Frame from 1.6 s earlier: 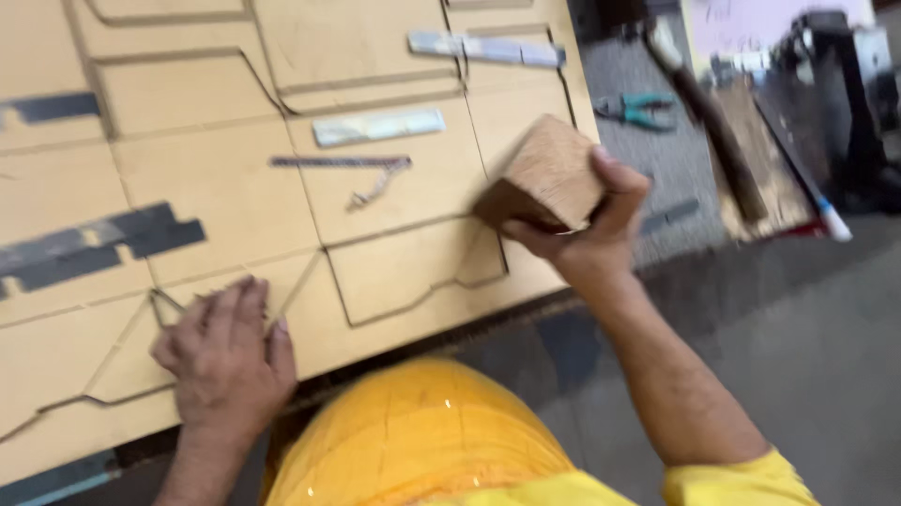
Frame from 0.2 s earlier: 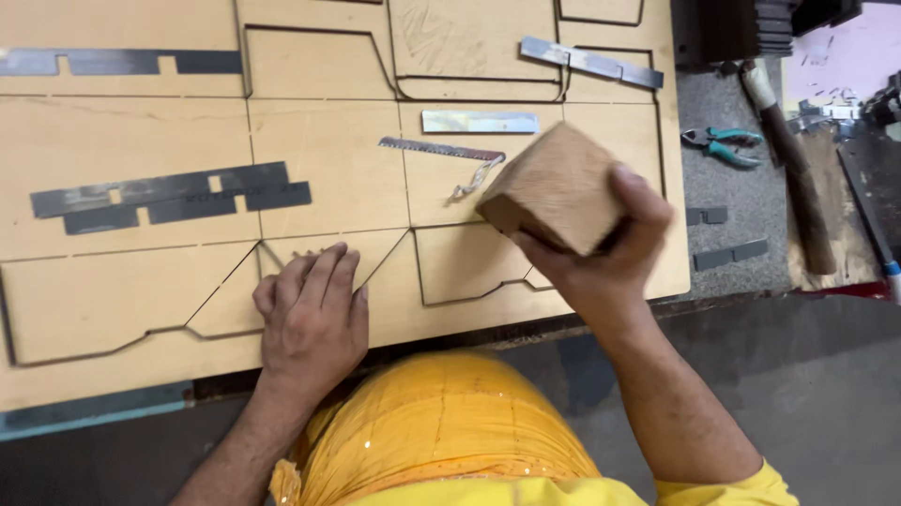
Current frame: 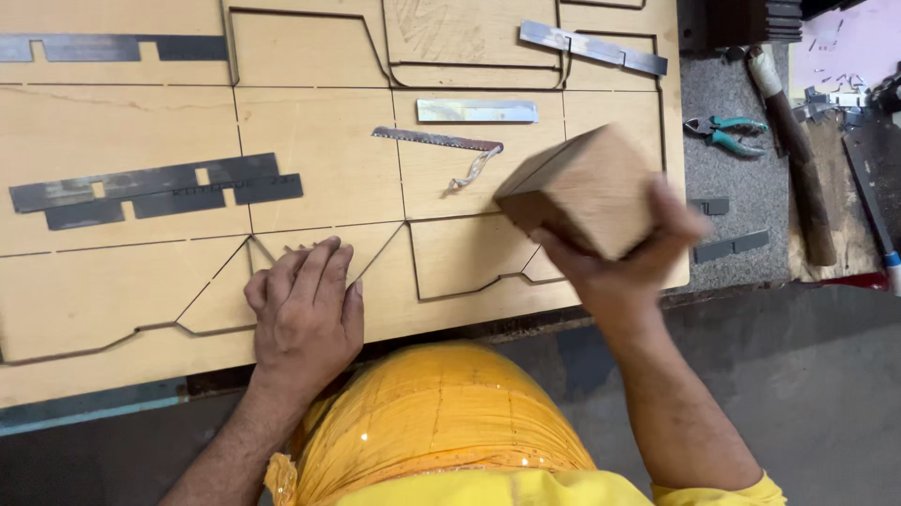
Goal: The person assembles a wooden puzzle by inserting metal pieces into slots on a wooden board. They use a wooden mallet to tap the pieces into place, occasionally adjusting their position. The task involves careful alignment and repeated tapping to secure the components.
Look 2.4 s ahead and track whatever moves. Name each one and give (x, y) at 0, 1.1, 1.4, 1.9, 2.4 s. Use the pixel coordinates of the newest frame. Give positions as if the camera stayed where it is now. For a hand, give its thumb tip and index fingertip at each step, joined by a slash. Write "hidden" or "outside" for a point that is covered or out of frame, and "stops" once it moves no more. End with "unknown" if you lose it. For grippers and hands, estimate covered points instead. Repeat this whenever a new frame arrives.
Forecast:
wooden block mallet: (581, 194) (614, 200) (627, 184) (619, 192) (600, 205)
dark notched steel strip: (144, 180) (144, 180) (194, 157) (238, 166) (251, 193)
left hand: (352, 290)/(342, 252) (202, 206)/(179, 165) (232, 193)/(212, 147) (247, 194)/(226, 167) (227, 203)/(217, 176)
right hand: (543, 236)/(663, 197) (575, 230)/(681, 206) (584, 216)/(703, 194) (575, 222)/(692, 194) (560, 246)/(674, 190)

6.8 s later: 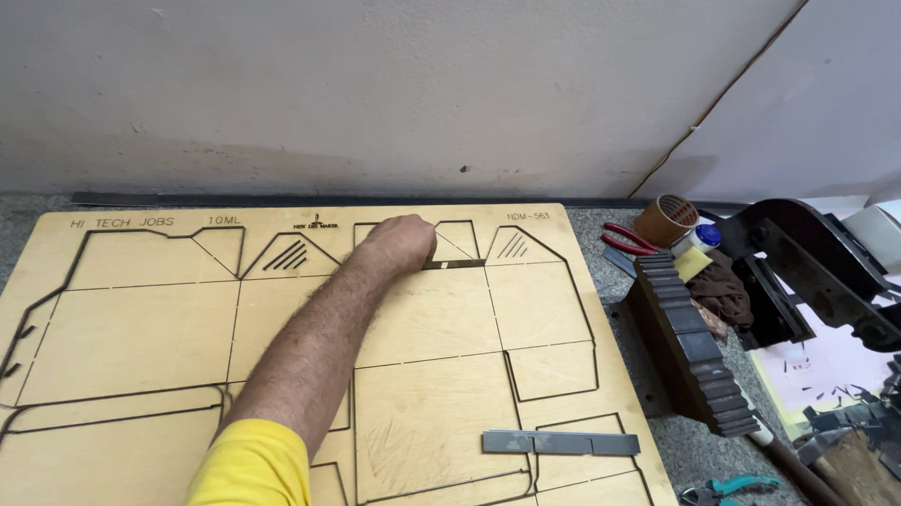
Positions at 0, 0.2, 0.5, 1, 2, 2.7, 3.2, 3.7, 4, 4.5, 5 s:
wooden block mallet: hidden hidden hidden (618, 435) (542, 251) (487, 212) (508, 210) (458, 223) (437, 226) (429, 201) (424, 220)
dark notched steel strip: (427, 264) (434, 255) (429, 226) (380, 269) (362, 260) (344, 264) (344, 280) (332, 292) (322, 293) (322, 294) (302, 296)
left hand: (410, 261)/(417, 266) (418, 257)/(430, 243) (405, 230)/(414, 218) (405, 261)/(413, 263) (400, 249)/(414, 259) (399, 255)/(406, 261) (352, 269)/(359, 261) (346, 280)/(348, 266) (348, 275)/(352, 262) (351, 273)/(354, 260) (340, 273)/(350, 264)

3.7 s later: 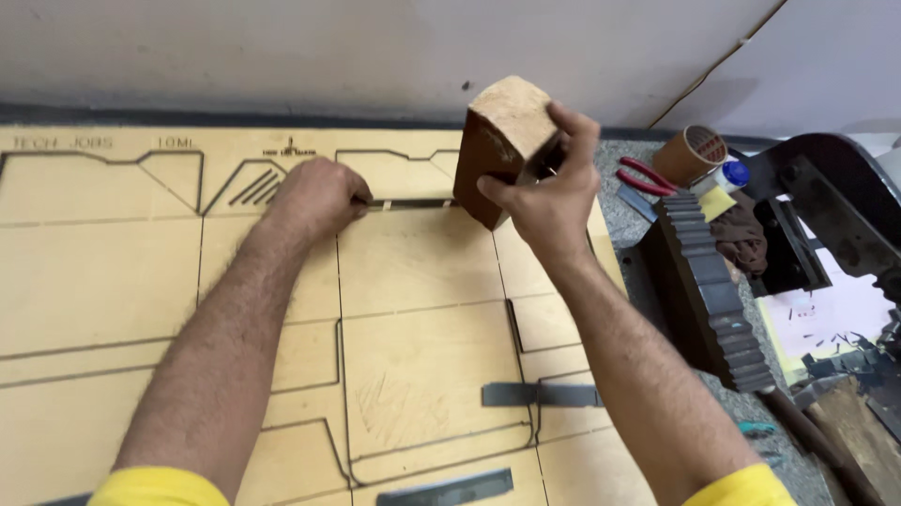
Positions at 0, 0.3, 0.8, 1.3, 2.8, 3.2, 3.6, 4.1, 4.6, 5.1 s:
wooden block mallet: (503, 149) (482, 151) (478, 120) (466, 145) (417, 132) (325, 70) (235, 156) (290, 110) (363, 107) (551, 244)
dark notched steel strip: (408, 204) (400, 203) (397, 206) (381, 205) (328, 193) (328, 193) (328, 193) (328, 193) (328, 193) (400, 188)
left hand: (368, 213)/(370, 199) (372, 208)/(374, 195) (373, 206)/(376, 193) (363, 205)/(373, 197) (303, 193)/(283, 152) (295, 190)/(273, 146) (262, 174)/(198, 134) (242, 182)/(195, 130) (225, 177)/(197, 131) (380, 203)/(376, 179)
right hand: (488, 170)/(561, 111) (467, 169)/(539, 105) (447, 167)/(525, 109) (445, 172)/(518, 110) (404, 155)/(449, 72) (317, 122)/outside (237, 189)/(213, 112) (298, 155)/(280, 64) (366, 151)/(392, 35) (534, 265)/(618, 211)

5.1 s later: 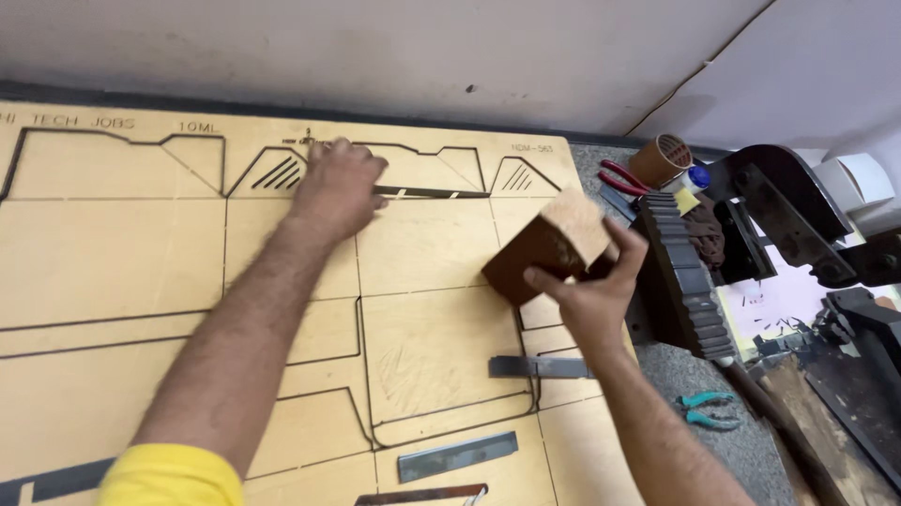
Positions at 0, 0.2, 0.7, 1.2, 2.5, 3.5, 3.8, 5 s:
wooden block mallet: (548, 249) (551, 252) (555, 256) (552, 265) outside outside outside outside
dark notched steel strip: (420, 193) (438, 179) (497, 168) (448, 227) (408, 262) stops
shiny notched steel strip: (543, 367) (543, 367) (543, 367) (543, 367) (543, 367) (537, 369) (531, 365) (439, 324)
left hand: (377, 202)/(373, 179) (376, 173)/(382, 178) (483, 134)/(474, 135) (388, 217)/(369, 206) outside (491, 394)/(479, 374) (487, 397)/(473, 373) (373, 330)/(384, 323)
right hand: (531, 268)/(611, 220) (533, 283)/(611, 239) (541, 276)/(623, 241) (535, 282)/(617, 246) outside outside outside outside

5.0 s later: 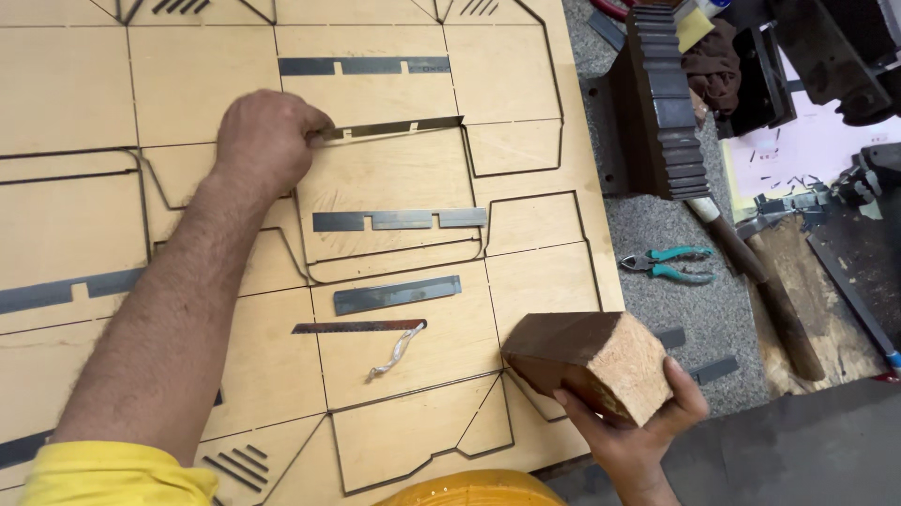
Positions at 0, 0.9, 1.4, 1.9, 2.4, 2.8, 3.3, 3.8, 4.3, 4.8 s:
wooden block mallet: (588, 364) (594, 365) (597, 364) (557, 76) (454, 40) (460, 54) (382, 84) (467, 65) (486, 58) (426, 28)
shiny notched steel strip: (387, 128) (383, 124) (385, 118) (380, 115) (366, 116) (369, 122) (344, 141) (400, 127) stops
left hand: (315, 133)/(328, 127) (308, 131)/(324, 124) (304, 126)/(323, 118) (303, 126)/(327, 120) (310, 128)/(323, 124) (311, 134)/(322, 126) (319, 135)/(322, 119) (283, 118)/(284, 85) stops
right hand: (565, 390)/(664, 367) (567, 388)/(669, 367) (571, 389)/(675, 364) (509, 147)/(633, 93) (433, 95)/(519, 12) (450, 94)/(530, 12) (370, 126)/(418, 29) (440, 97)/(517, 13) (470, 85)/(560, 2) (403, 88)/outside

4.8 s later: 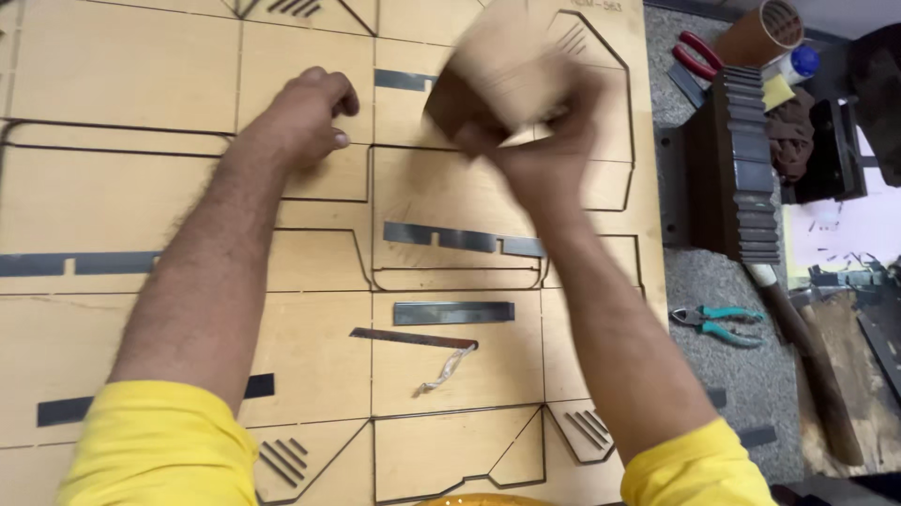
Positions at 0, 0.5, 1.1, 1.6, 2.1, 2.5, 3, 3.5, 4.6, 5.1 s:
wooden block mallet: (496, 77) (639, 230) (638, 349) (671, 312) (651, 313) (650, 312) (661, 302) (542, 363) (386, 349) (387, 345)
shiny notched steel strip: (463, 240) (463, 240) (487, 270) (145, 219) (124, 242) (141, 290) (145, 329) (163, 310) outside (179, 284)
left hand: (343, 139)/(347, 109) (374, 202)/(379, 182) (429, 246)/(438, 243) (110, 259)/(115, 240) (86, 296)/(85, 269) (73, 300)/(88, 281) (87, 351)/(102, 332) (92, 307)/(126, 300) outside/(2, 314) (132, 297)/(146, 284)
right hand: (463, 128)/(558, 54) (592, 262)/(724, 233) (605, 369)/(713, 356) (644, 340)/(739, 334) (634, 333)/(657, 325) (626, 322)/(673, 314) (636, 314)/(704, 304) (510, 385)/(593, 362) (364, 388)/(443, 358) (365, 386)/(451, 353)

